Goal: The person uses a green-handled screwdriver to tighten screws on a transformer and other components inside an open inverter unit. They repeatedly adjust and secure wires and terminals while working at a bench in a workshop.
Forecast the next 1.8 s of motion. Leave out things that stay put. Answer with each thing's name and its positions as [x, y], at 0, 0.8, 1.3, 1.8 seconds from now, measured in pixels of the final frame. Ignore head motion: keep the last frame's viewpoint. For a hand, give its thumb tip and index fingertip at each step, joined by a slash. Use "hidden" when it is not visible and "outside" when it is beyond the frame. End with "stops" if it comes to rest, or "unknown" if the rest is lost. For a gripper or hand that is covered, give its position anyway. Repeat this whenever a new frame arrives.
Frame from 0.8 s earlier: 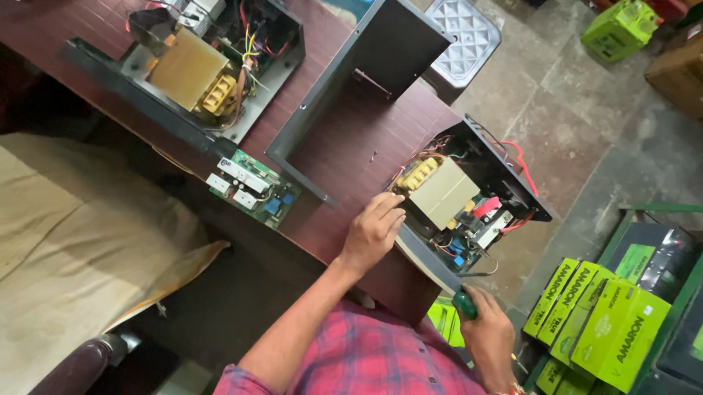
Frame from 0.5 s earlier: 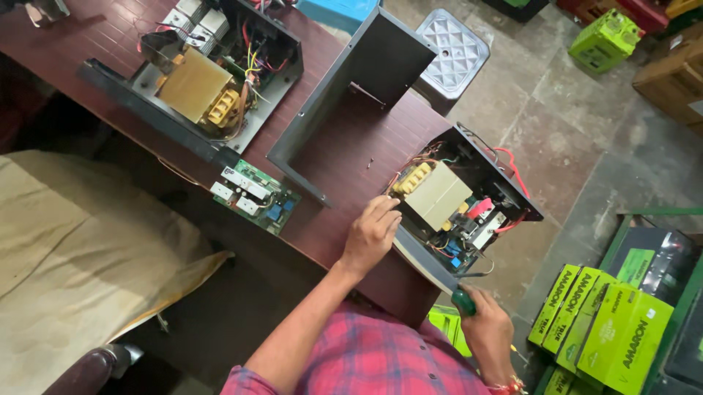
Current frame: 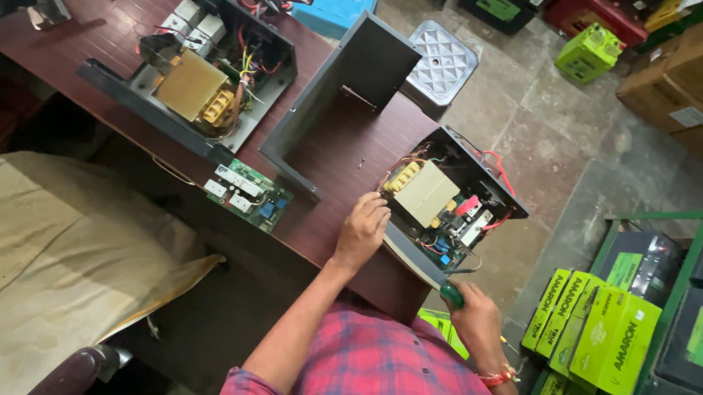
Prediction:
green-handled screwdriver: [451, 295] [477, 315] [470, 321] [461, 315]
left hand: [387, 214]/[387, 209] [414, 225]/[414, 200] [427, 225]/[441, 198] [418, 209]/[425, 200]
right hand: [443, 295]/[450, 284] [464, 311]/[472, 302] [459, 320]/[466, 314] [454, 318]/[461, 311]

